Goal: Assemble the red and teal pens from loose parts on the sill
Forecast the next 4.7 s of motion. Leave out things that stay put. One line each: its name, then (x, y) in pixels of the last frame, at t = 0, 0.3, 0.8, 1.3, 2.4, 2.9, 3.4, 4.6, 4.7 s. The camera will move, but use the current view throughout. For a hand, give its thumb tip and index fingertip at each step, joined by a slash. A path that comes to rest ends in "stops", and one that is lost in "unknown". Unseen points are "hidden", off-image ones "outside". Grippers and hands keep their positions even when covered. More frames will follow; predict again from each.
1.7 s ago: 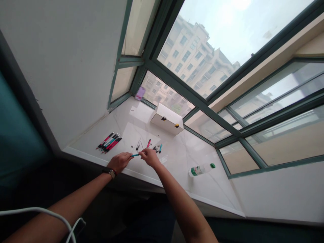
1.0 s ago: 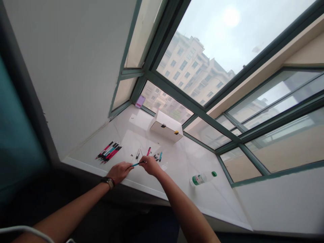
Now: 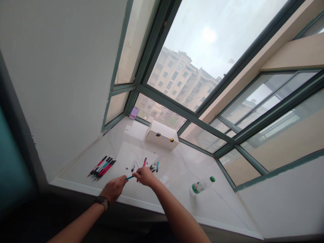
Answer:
black pen grip section: hidden hidden hidden (138, 172) (149, 181) stops
right hand: (133, 174)/(134, 178) (134, 173)/(135, 178) (133, 175)/(135, 171) (139, 173)/(137, 171) (151, 183)/(151, 182) (134, 175)/(134, 171) (142, 167)/(141, 169) (149, 164)/(149, 165) (149, 162)/(148, 161)

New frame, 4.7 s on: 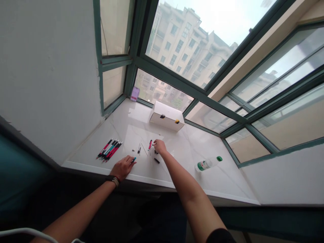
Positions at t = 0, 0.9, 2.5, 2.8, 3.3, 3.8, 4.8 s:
right hand: (154, 145)/(154, 143) (154, 140)/(152, 138) (150, 156)/(151, 152) (150, 156)/(151, 152) (140, 151)/(140, 149) (139, 149)/(138, 148) (156, 159)/(156, 158)

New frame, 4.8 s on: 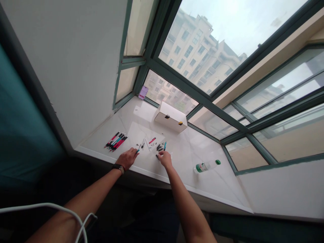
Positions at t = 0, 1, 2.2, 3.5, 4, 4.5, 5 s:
black pen grip section: (157, 156) (151, 147) (148, 152) (150, 153) (148, 155) stops
right hand: (159, 155)/(158, 154) (152, 149)/(149, 148) (148, 154)/(146, 152) (148, 154)/(148, 153) (147, 156)/(148, 157) (147, 155)/(148, 155) (147, 153)/(148, 157)

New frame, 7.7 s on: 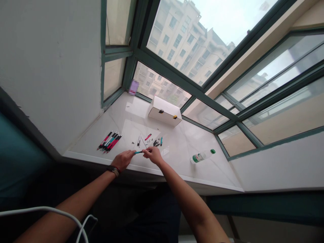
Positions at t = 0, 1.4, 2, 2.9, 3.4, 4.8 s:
teal pen barrel: (138, 153) (138, 149) (134, 149) (129, 148) (125, 144) (139, 155)
black pen grip section: (144, 152) (161, 144) hidden hidden hidden (142, 152)
left hand: (134, 155)/(136, 152) (141, 151)/(141, 149) (137, 151)/(138, 148) (135, 150)/(135, 147) (129, 146)/(132, 144) (141, 156)/(142, 154)
right hand: (142, 150)/(143, 153) (167, 145)/(165, 145) (160, 152)/(159, 153) (160, 152)/(159, 153) (161, 152)/(159, 153) (146, 151)/(143, 151)

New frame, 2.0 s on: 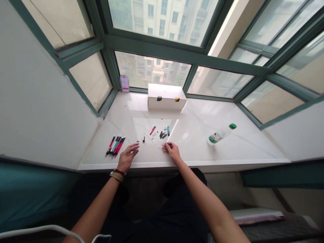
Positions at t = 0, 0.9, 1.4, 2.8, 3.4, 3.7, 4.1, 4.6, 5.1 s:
teal pen barrel: (135, 149) (130, 149) (124, 147) (142, 153) (143, 151) (145, 152) (147, 150) (148, 151) (146, 148)
black pen grip section: hidden hidden hidden (150, 147) (152, 144) (153, 143) (154, 141) (160, 126) (165, 112)
left hand: (138, 151)/(139, 147) (134, 150)/(137, 146) (127, 147)/(132, 145) (144, 154)/(145, 151) (142, 154)/(146, 151) (144, 155)/(148, 153) (147, 153)/(150, 151) (148, 153)/(150, 153) (147, 151)/(149, 150)
right hand: (166, 144)/(166, 144) (166, 144)/(165, 144) (166, 144)/(166, 145) (145, 149)/(143, 149) (146, 145)/(145, 147) (145, 145)/(150, 149) (147, 142)/(147, 141) (150, 145)/(147, 148) (148, 147)/(147, 144)

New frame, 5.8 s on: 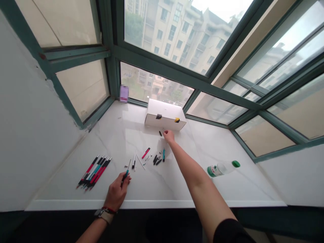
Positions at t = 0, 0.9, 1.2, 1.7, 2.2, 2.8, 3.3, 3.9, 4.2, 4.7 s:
black pen grip section: (160, 134) hidden hidden hidden (142, 158) (142, 157) (148, 165) (153, 174) (152, 181) (151, 188)
right hand: (164, 133)/(163, 133) (165, 132)/(164, 133) (159, 134)/(160, 134) (146, 147)/(145, 144) (139, 159)/(138, 157) (138, 160)/(137, 158) (138, 161)/(137, 160) (159, 157)/(150, 160) (156, 172)/(154, 168) (155, 189)/(155, 172)

